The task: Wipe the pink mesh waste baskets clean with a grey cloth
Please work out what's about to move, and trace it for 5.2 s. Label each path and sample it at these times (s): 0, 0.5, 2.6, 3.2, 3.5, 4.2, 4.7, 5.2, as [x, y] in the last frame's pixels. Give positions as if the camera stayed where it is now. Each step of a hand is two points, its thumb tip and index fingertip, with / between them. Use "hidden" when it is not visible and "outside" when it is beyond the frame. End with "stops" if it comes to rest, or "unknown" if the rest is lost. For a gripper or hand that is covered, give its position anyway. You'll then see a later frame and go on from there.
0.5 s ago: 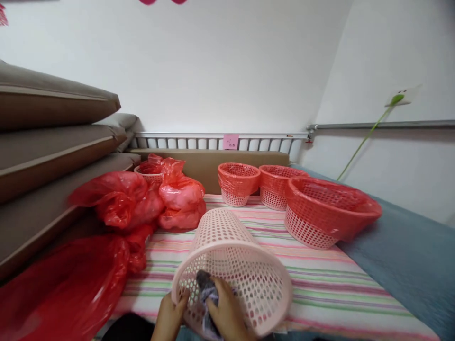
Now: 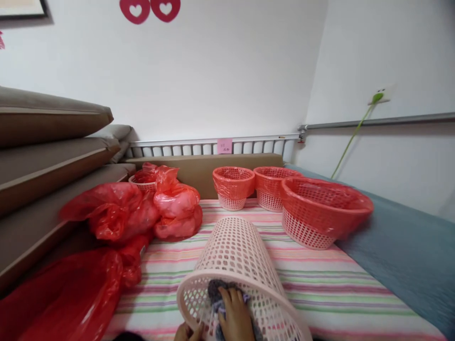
pink mesh waste basket: [231, 272] [236, 269] [216, 272] [216, 261] [216, 261] [214, 264] [220, 259] [216, 262]
grey cloth: [222, 297] [222, 258] [217, 262] [214, 252] [220, 261] [214, 251] [243, 287] [228, 274]
right hand: [226, 314]/[219, 288] [222, 243]/[220, 238] [251, 291]/[247, 281] [249, 279]/[243, 270] [250, 280]/[242, 267] [250, 285]/[240, 276] [250, 280]/[243, 273] unknown

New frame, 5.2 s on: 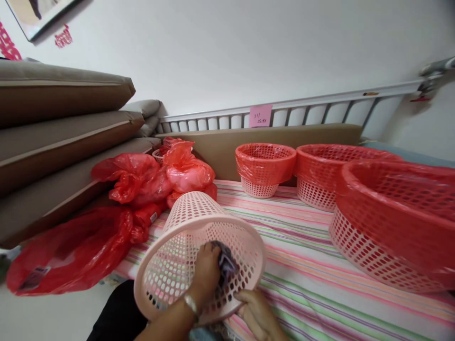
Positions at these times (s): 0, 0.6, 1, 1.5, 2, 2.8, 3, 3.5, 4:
grey cloth: [225, 264] [211, 234] [219, 252] [232, 294] [231, 290] [229, 283] [234, 283] [217, 223] [219, 228]
left hand: [214, 258]/[221, 255] [209, 229]/[206, 225] [213, 247]/[217, 247] [221, 288]/[229, 289] unknown

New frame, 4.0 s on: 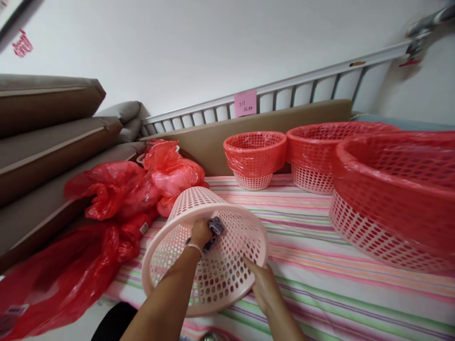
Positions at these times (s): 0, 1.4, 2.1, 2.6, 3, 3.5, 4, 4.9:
pink mesh waste basket: [204, 249] [208, 249] [209, 249] [209, 248] [206, 248] [211, 245] [212, 245] [214, 251]
grey cloth: [214, 229] [233, 288] [234, 286] [233, 286] [218, 236] [221, 229] [231, 245] [232, 280]
left hand: [214, 228]/[212, 224] [228, 285]/[232, 279] [227, 286]/[231, 279] [227, 287]/[231, 279] [218, 230]/[215, 226] [220, 225]/[217, 223] [227, 237]/[227, 235] [232, 277]/[234, 275]
right hand: [243, 253]/[243, 245] [241, 261]/[244, 248] [241, 261]/[245, 249] [243, 255]/[248, 244] [244, 261]/[244, 250] [241, 260]/[243, 251] [240, 266]/[242, 253] [248, 258]/[252, 247]

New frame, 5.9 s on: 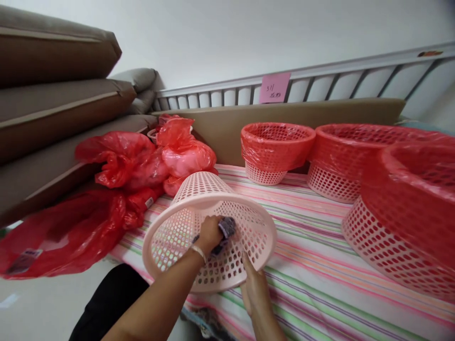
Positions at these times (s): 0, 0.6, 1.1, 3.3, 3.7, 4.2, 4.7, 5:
grey cloth: [224, 230] [226, 228] [227, 227] [222, 209] [225, 222] [226, 219] [227, 217] [241, 287]
right hand: [244, 252]/[247, 242] [240, 255]/[243, 244] [242, 252]/[243, 243] [242, 256]/[240, 247] [259, 246]/[259, 240] [254, 255]/[253, 244] [254, 253]/[255, 244] [252, 256]/[250, 248]

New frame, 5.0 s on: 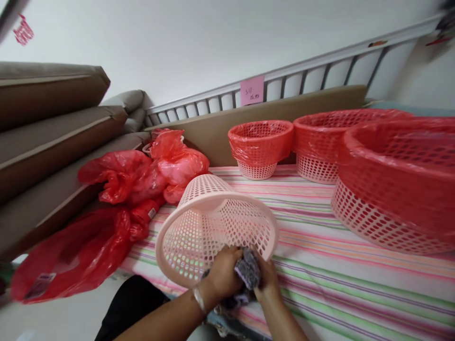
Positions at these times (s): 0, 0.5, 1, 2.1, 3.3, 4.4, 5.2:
grey cloth: [245, 275] [223, 209] [231, 228] [223, 216] [228, 206] hidden [241, 260]
left hand: [246, 266]/[246, 262] [224, 209]/[221, 204] [230, 228]/[230, 223] [224, 206]/[222, 201] [229, 205]/[227, 200] unknown

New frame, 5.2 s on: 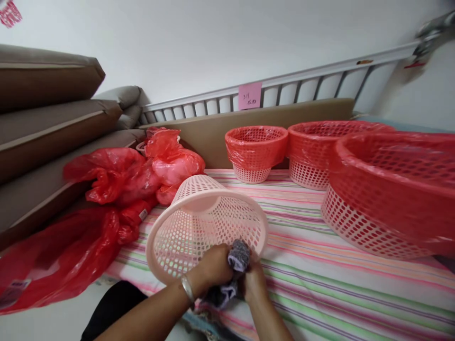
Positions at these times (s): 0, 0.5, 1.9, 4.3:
pink mesh waste basket: [205, 230] [206, 227] [216, 230] [205, 235]
grey cloth: [235, 265] [219, 207] [228, 208] [218, 218]
left hand: [237, 267]/[236, 261] [223, 208]/[220, 203] [229, 209]/[226, 204] [220, 216]/[217, 211]

